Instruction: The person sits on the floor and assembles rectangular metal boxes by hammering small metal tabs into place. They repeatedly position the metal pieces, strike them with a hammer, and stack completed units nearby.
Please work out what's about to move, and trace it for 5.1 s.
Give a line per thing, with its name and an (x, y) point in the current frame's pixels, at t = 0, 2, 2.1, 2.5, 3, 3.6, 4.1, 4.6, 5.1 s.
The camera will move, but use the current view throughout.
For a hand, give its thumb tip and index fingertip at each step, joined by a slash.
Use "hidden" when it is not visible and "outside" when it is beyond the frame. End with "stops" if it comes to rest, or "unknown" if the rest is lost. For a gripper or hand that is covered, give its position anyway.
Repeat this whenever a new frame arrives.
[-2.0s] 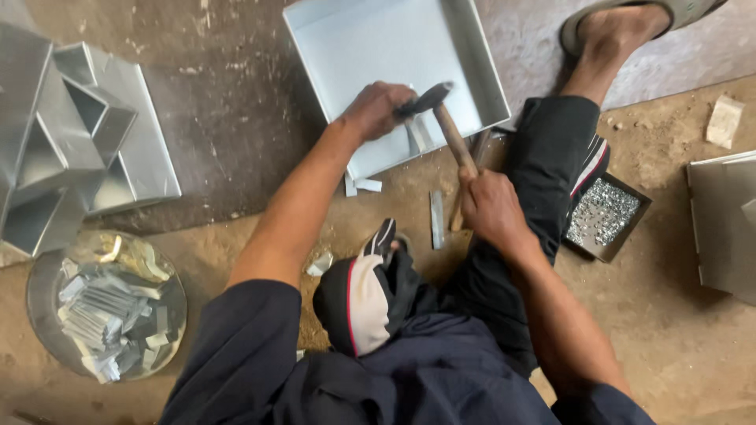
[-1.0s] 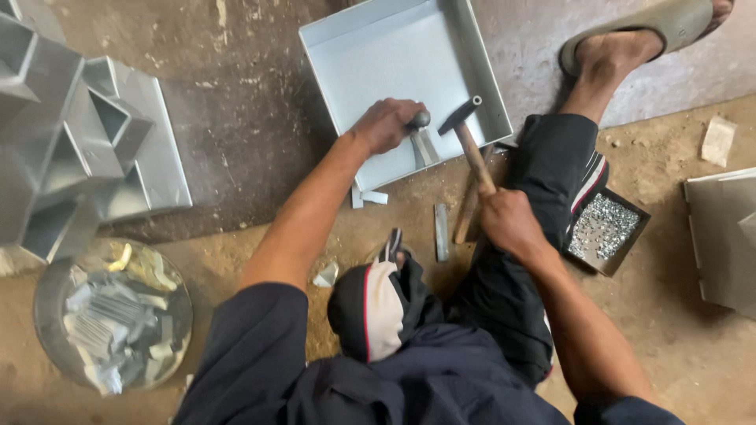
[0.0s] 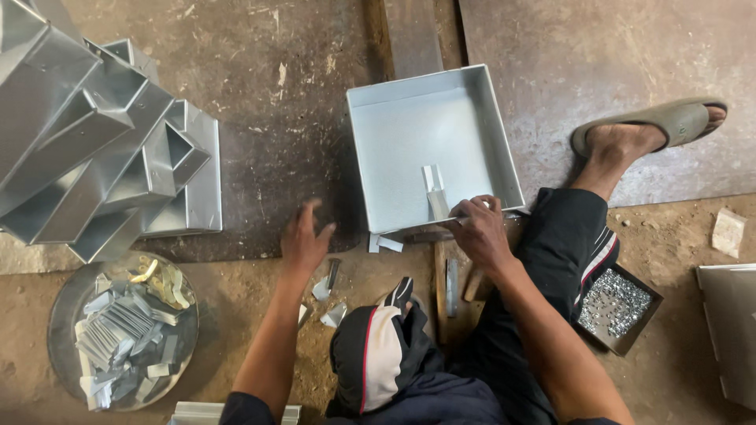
square metal box: (732, 325) hidden hidden hidden hidden outside outside (468, 178) (445, 179)
right hand: (442, 219)/(452, 217) (515, 219)/(510, 228) (520, 228)/(506, 231) (526, 248)/(515, 252) (528, 261)/(517, 260) outside (746, 352)/outside (529, 270)/(533, 274) (468, 250)/(488, 234)

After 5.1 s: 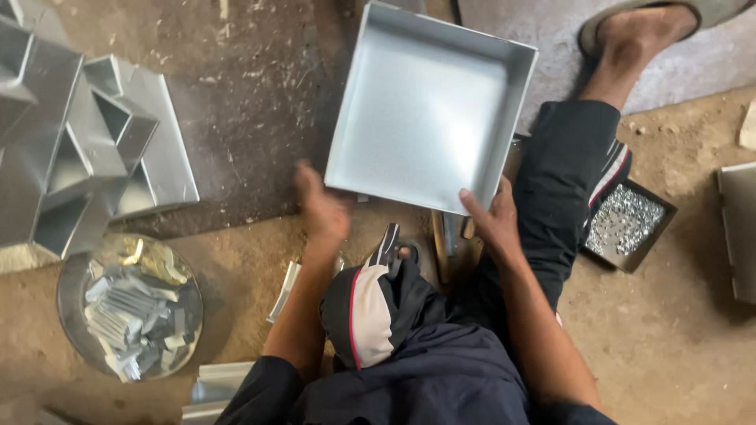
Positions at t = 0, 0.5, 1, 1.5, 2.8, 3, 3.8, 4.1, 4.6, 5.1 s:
square metal box: (431, 109) (400, 83) (464, 112) (460, 87) (457, 113) (458, 115) (466, 99) (471, 94) (454, 84) (418, 83)
small flat steel bar: (450, 234) (450, 234) (450, 234) (446, 216) hidden hidden hidden hidden (452, 125) (452, 125)
left hand: (306, 158)/(300, 150) (343, 110)/(334, 99) (365, 138)/(357, 121) (353, 131)/(349, 117) (376, 148)/(367, 126) (379, 153)/(367, 122) (363, 142)/(362, 128) (367, 141)/(359, 129) (350, 133)/(352, 126) (331, 99)/(332, 86)
right hand: (465, 187)/(487, 166) (488, 120)/(492, 101) (475, 155)/(492, 146) (440, 207)/(448, 206) (415, 152)/(423, 123) (493, 153)/(513, 135) (624, 210)/(624, 203) (571, 194)/(570, 186) (423, 152)/(424, 145) (423, 130)/(422, 126)

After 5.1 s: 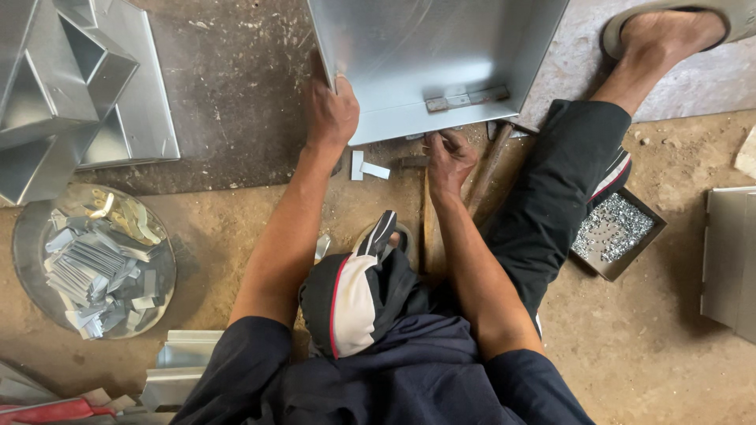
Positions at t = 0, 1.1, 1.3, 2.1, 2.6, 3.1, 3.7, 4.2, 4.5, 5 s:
square metal box: (431, 59) (477, 75) (496, 78) (505, 82) (500, 79) (498, 73) (497, 78) (482, 107) (458, 103) (456, 124)
wooden-handled hammer: (426, 210) (471, 180) (464, 168) (464, 193) (455, 192) (435, 209) stops
small flat steel bar: (467, 98) hidden hidden hidden hidden hidden (417, 154) hidden hidden hidden
left hand: (335, 63)/(338, 49) (360, 113)/(355, 98) (357, 113)/(355, 100) (380, 119)/(365, 102) (380, 120)/(365, 102) (374, 123)/(365, 105) (375, 127)/(363, 109) (375, 158)/(353, 100) (345, 161)/(335, 107) (273, 280)/(260, 258)
right hand: (430, 111)/(430, 107) (470, 202)/(468, 228) (469, 192)/(469, 218) (467, 201)/(453, 232) (456, 197)/(448, 226) (452, 135)/(448, 120) (440, 162)/(442, 157) (442, 118)/(450, 102) (445, 110)/(451, 96) (435, 134)/(442, 109)

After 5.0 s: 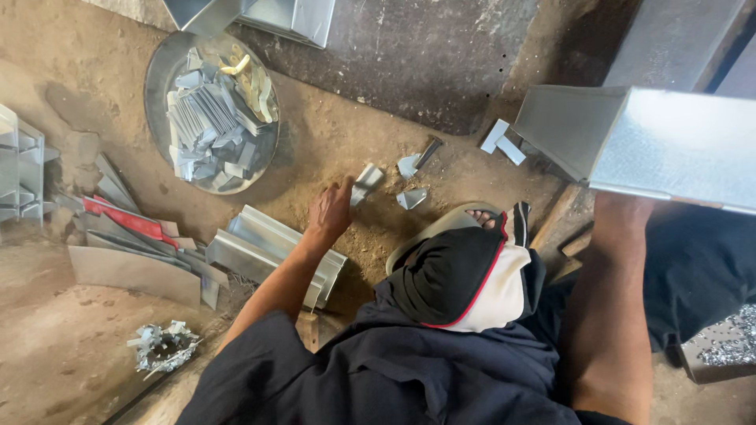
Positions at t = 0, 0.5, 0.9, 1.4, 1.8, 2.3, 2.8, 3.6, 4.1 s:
square metal box: (650, 144) (661, 130) (726, 134) (737, 131) (713, 116) (722, 116) (738, 118) outside (755, 112)
wooden-handled hammer: (555, 216) (555, 216) (555, 216) (555, 216) (555, 216) (576, 213) (627, 211) (641, 230) (654, 234)
bent metal handle strip: (365, 183) (357, 158) (421, 167) hidden hidden hidden hidden hidden hidden
bent metal handle strip: hidden (363, 195) (360, 186) (357, 174) stops
left hand: (354, 206)/(352, 180) (364, 170)/(363, 160) (417, 177)/(410, 172) (594, 140)/(609, 119) (606, 120)/(619, 104) (609, 121)/(616, 109) (610, 125)/(618, 110) (623, 116)/(626, 94) (609, 121)/(614, 106)
right hand: (617, 144)/(642, 119) (666, 123)/(674, 98) (666, 117)/(677, 94) (669, 120)/(695, 119) (657, 131)/(665, 132) (558, 218)/(565, 221) (618, 224)/(596, 239) (648, 233)/(602, 255) (623, 247)/(605, 256)

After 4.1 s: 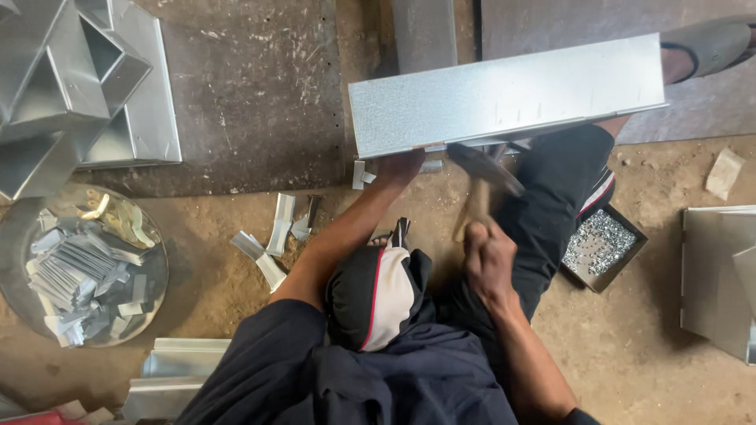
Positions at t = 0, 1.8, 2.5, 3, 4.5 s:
square metal box: (506, 97) (441, 114) (488, 132) (497, 136) (578, 99)
wooden-handled hammer: (480, 201) (441, 217) stops
small metal corner tab: (301, 229) (303, 228) (337, 134) hidden hidden
left hand: (428, 135)/(427, 124) (298, 237)/(281, 215) (334, 131)/(338, 118) (354, 123)/(360, 119) (408, 147)/(399, 140)
right hand: (472, 219)/(468, 232) (501, 121)/(500, 105) (522, 157)/(525, 137) (506, 155)/(512, 134) (558, 106)/(551, 100)

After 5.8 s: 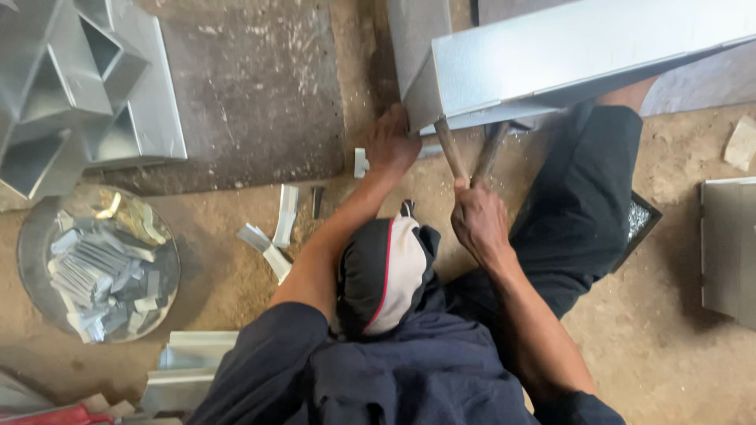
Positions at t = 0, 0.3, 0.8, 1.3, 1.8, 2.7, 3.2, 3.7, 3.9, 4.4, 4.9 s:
square metal box: (579, 61) (579, 59) (579, 53) (570, 61) (588, 50) (583, 50) (590, 51) (555, 62) (473, 55) (368, 78) (335, 113)
wooden-handled hammer: (454, 159) (457, 155) (478, 161) (486, 201) (465, 169) (462, 167) (464, 201) (452, 205) stops
left hand: (410, 128)/(403, 116) (412, 126)/(404, 116) (411, 130)/(405, 114) (414, 123)/(403, 112) (414, 129)/(403, 116) (414, 129)/(404, 107) (411, 128)/(402, 110) (423, 128)/(414, 109) (425, 173)/(411, 159) (557, 109)/(592, 28) (502, 113)/(487, 68)
right hand: (459, 187)/(464, 206) (457, 187)/(461, 197) (477, 189)/(469, 208) (460, 198)/(462, 214) (465, 196)/(463, 215) (454, 183)/(455, 198) (459, 173)/(475, 165) (521, 98)/(521, 98) (547, 91)/(542, 95) (476, 108)/(479, 110) (451, 134)/(457, 117)

